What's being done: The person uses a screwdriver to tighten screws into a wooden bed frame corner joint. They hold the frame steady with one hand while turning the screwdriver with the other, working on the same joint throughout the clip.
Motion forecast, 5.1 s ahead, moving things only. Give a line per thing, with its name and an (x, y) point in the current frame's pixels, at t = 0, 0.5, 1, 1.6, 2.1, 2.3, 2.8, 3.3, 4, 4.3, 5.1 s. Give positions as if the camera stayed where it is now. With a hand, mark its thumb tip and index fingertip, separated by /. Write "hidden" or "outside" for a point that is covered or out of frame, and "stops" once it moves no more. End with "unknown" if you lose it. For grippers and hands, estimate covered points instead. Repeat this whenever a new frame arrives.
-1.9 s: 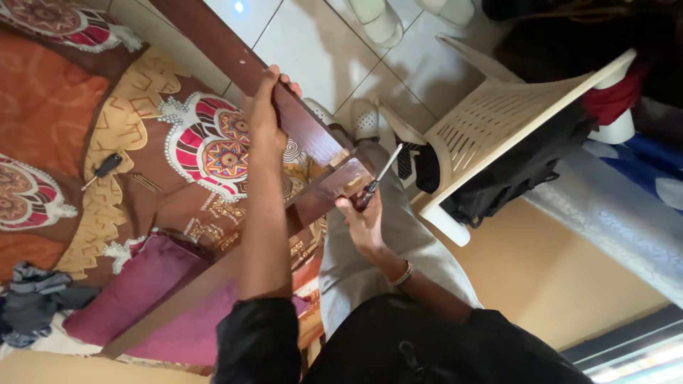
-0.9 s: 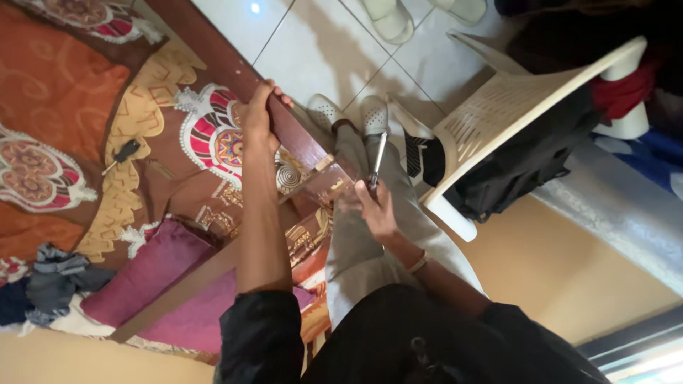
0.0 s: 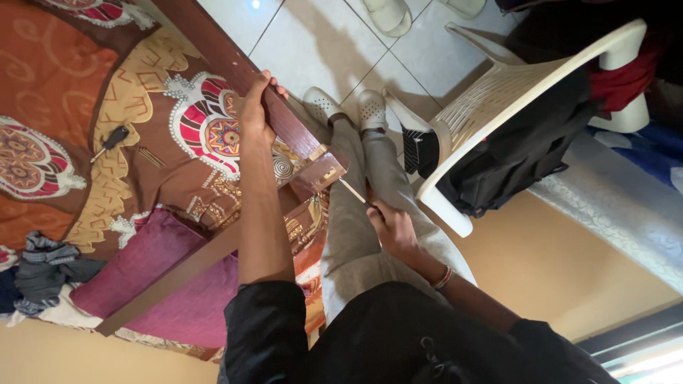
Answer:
black-handled screwdriver: (363, 201) (358, 196) (353, 195) (356, 189) (350, 192) (358, 193) (354, 186) (357, 187) (353, 168) (355, 162) (356, 159)
wooden bed frame section: (318, 163) (316, 160) (315, 160) (314, 150) (314, 150) (312, 153) (312, 153) (314, 152) (313, 137) (316, 131) (320, 132)
left hand: (265, 72)/(266, 76) (272, 86)/(278, 85) (286, 100)/(286, 97) (281, 88)/(282, 86) (281, 87)/(282, 88) (278, 87)/(282, 88) (280, 89)/(282, 91) (281, 88)/(284, 90) (298, 97)/(280, 79) (253, 163)/(249, 172) (245, 171)/(246, 193)
right hand: (370, 208)/(371, 207) (366, 202)/(358, 210) (360, 210)/(361, 198) (370, 197)/(356, 199) (356, 201)/(348, 199) (365, 201)/(353, 203) (356, 198)/(359, 199) (358, 199)/(362, 197) (359, 179)/(360, 169) (361, 170)/(359, 159) (362, 167)/(361, 155)

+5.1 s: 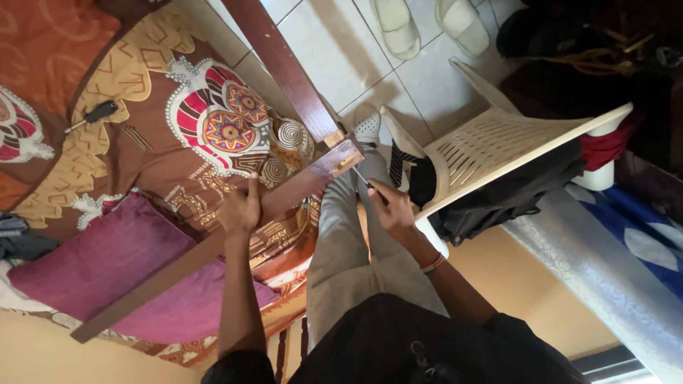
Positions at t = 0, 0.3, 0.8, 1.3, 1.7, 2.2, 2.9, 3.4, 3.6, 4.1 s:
left hand: (256, 175)/(250, 194) (278, 107)/(267, 98) (305, 59)/(307, 64) (305, 59)/(308, 67) (311, 65)/(311, 67) (310, 71)/(309, 73) (315, 68)/(314, 68) (318, 71)/(318, 73) (320, 71)/(319, 71) (313, 63)/(311, 67)
right hand: (371, 193)/(372, 181) (371, 191)/(371, 180) (367, 186)/(359, 198) (368, 205)/(365, 193) (375, 193)/(368, 199) (377, 201)/(376, 200) (380, 199)/(367, 209) (373, 193)/(376, 208) (377, 188)/(384, 212) (380, 201)/(385, 196)

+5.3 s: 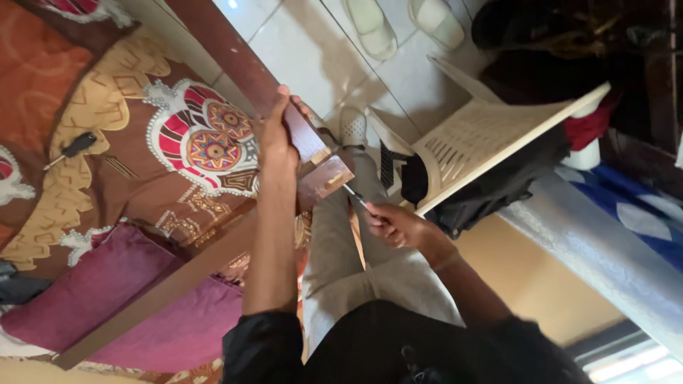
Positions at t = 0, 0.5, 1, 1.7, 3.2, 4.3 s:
black-handled screwdriver: (361, 201) (364, 204) (359, 218) (349, 214) (363, 203) (364, 220)
right hand: (372, 205)/(379, 226) (370, 220)/(376, 210) (363, 230)/(360, 236) (356, 231)/(359, 221) (368, 217)/(373, 212) (370, 249)/(368, 228)

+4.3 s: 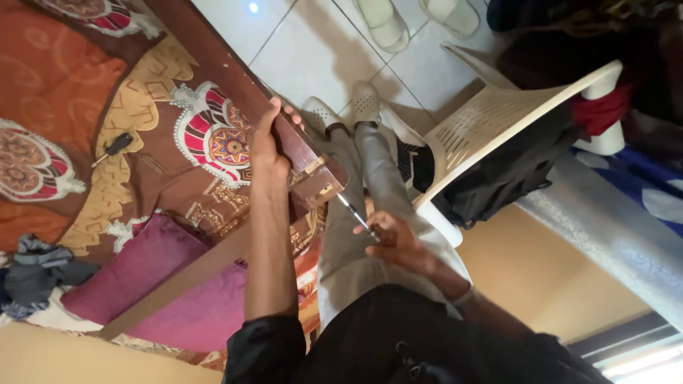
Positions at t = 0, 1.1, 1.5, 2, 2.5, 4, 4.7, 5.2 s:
black-handled screwdriver: (360, 219) (357, 206) (358, 203) (358, 178) (359, 172) (367, 160) (354, 150) (354, 181)
wooden bed frame section: (316, 176) (315, 170) (320, 173) (322, 168) (319, 166) (322, 171) (318, 159) (313, 154)
left hand: (276, 104)/(278, 103) (276, 104)/(278, 106) (278, 102)/(280, 105) (289, 102)/(288, 103) (290, 104)/(289, 106) (299, 130)/(283, 115) (326, 194)/(300, 123) (320, 181)/(305, 129)
right hand: (367, 248)/(365, 226) (370, 216)/(363, 227) (363, 215)/(365, 211) (327, 191)/(339, 180) (330, 187)/(345, 183) (343, 182)/(361, 182) (339, 173)/(353, 172) (362, 191)/(356, 192)

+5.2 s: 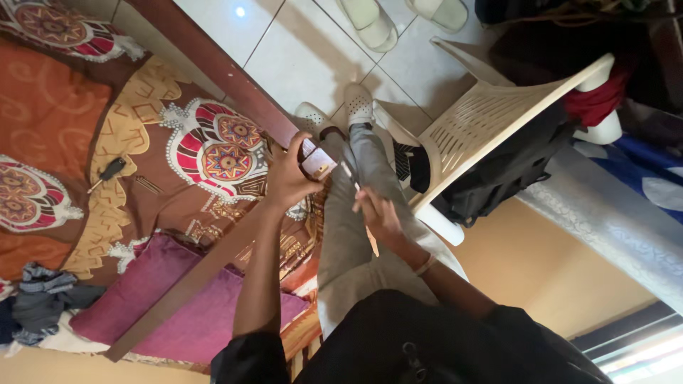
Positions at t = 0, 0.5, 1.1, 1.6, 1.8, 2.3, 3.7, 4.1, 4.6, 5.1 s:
right hand: (363, 195)/(357, 194) (360, 205)/(361, 205) (361, 204)/(361, 203) (356, 200)/(353, 202) (361, 210)/(354, 206) (362, 206)/(363, 197) (355, 205)/(354, 214) (362, 199)/(359, 195) (359, 186)/(368, 205) (361, 203)/(357, 188)

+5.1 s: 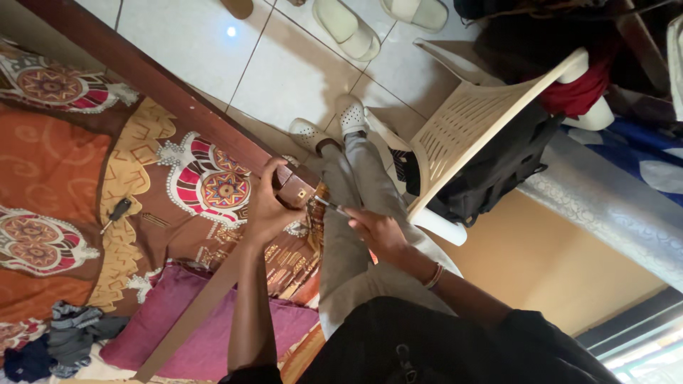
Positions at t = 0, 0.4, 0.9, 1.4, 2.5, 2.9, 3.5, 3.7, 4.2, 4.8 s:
black-handled screwdriver: (335, 208) (339, 216) (341, 217) (353, 214) (329, 210) (339, 206) (336, 200) (330, 197) (327, 211) (339, 200)
wooden bed frame section: (293, 186) (296, 190) (300, 186) (307, 182) (273, 176) (260, 163) (274, 168) (278, 169) (279, 186) (298, 174)
left hand: (303, 209)/(285, 161) (308, 212)/(287, 168) (311, 210)/(288, 162) (318, 210)/(294, 161) (293, 198)/(275, 158) (266, 187)/(254, 150) (288, 188)/(263, 146) (292, 189)/(268, 147) (299, 195)/(276, 154) (310, 200)/(291, 157)
right hand: (350, 226)/(346, 211) (351, 225)/(359, 224) (350, 217)/(363, 244) (352, 234)/(351, 224) (345, 232)/(344, 216) (347, 226)/(349, 205) (347, 214)/(349, 211) (342, 210)/(341, 209) (334, 222)/(335, 225) (349, 215)/(350, 215)

